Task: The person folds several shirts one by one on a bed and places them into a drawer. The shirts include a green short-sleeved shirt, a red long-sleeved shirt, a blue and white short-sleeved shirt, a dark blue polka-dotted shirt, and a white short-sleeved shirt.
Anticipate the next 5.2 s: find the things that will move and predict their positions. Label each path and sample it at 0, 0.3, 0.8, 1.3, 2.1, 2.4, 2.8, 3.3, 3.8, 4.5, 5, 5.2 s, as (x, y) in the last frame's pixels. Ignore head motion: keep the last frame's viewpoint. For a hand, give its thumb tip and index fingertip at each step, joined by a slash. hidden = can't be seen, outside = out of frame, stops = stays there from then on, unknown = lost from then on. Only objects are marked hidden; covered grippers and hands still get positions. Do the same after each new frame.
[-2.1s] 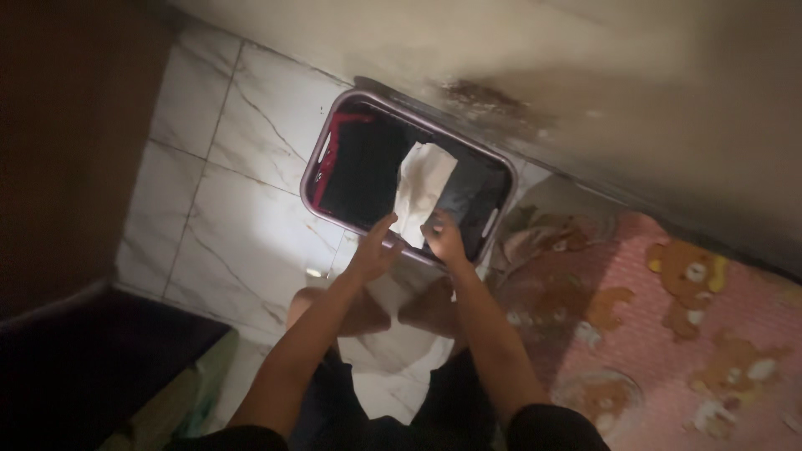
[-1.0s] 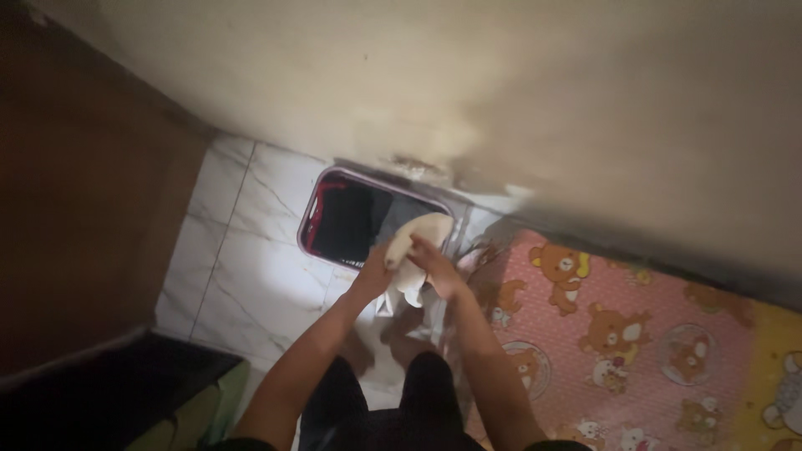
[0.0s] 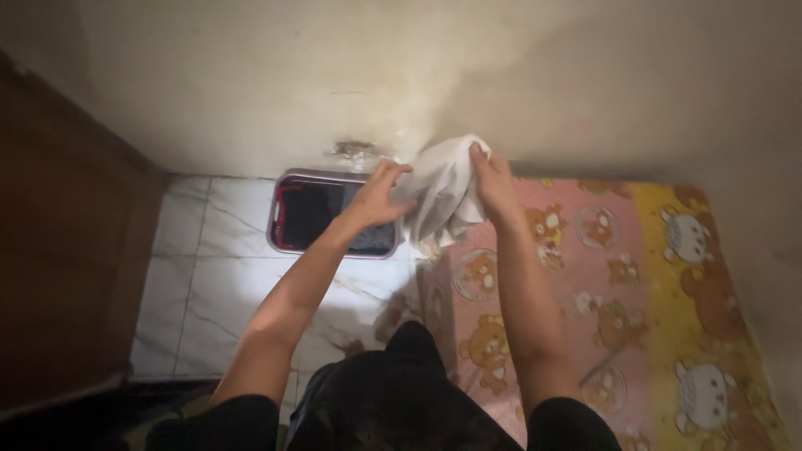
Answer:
white long-sleeved shirt: (441, 192) (470, 227) (545, 250) (685, 365) outside outside outside outside outside outside outside outside
left hand: (412, 203)/(406, 170) (472, 247)/(459, 181) (565, 233)/(574, 209) (743, 347)/(776, 338) outside outside outside (711, 392)/(714, 390) (719, 397)/(718, 387) (687, 379)/(680, 371) (765, 394)/(784, 378) (660, 400)/(649, 396)
right hand: (473, 149)/(458, 160) (511, 174)/(494, 182) (538, 300)/(553, 288) (720, 437)/(738, 421) outside outside outside outside outside outside outside outside

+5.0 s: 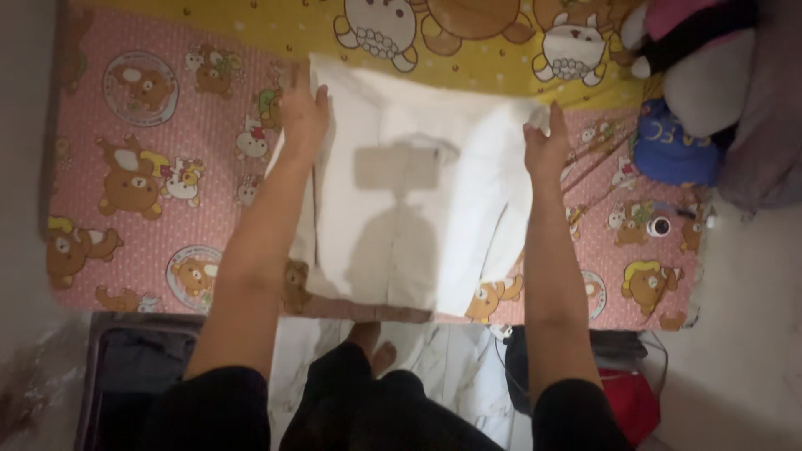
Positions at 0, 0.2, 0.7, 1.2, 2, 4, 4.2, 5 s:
white long-sleeved shirt: (407, 194) (395, 174) (394, 163) (397, 184) (417, 183) (408, 161) (404, 162) (405, 184)
left hand: (322, 96)/(308, 71) (337, 170)/(334, 174) (325, 255)/(316, 252) (342, 278)/(326, 264) (435, 279)/(439, 246) unknown
right hand: (527, 129)/(546, 113) (477, 188)/(491, 176) (454, 262)/(461, 257) (490, 283)/(486, 288) (674, 204)/(684, 195) (458, 278)/(461, 258) (432, 270)/(438, 250) (489, 135)/(489, 137)

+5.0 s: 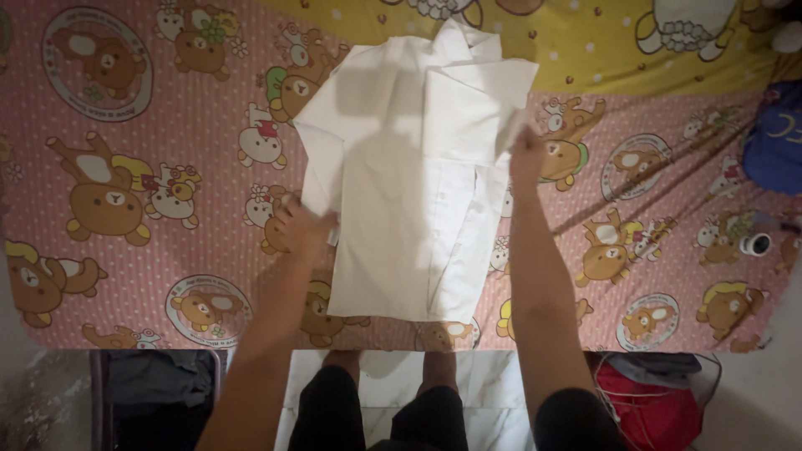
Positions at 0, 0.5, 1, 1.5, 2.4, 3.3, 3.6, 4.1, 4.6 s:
white long-sleeved shirt: (411, 178) (409, 188) (415, 228) (439, 192) (439, 192) (435, 181) (450, 159) (441, 177) (435, 219)
left hand: (334, 215)/(294, 199) (202, 187)/(173, 180) (307, 122)/(286, 115) (454, 114)/(451, 103) (390, 255)/(374, 244) (363, 280)/(357, 258) (385, 164)/(383, 163) (372, 254)/(360, 248) (360, 273)/(358, 269)
right hand: (517, 132)/(515, 133) (312, 210)/(303, 188) (283, 194)/(324, 120) (567, 118)/(569, 112) (455, 219)/(485, 207) (464, 294)/(470, 276) (520, 206)/(508, 205) (461, 272)/(469, 268) (476, 310)/(472, 294)

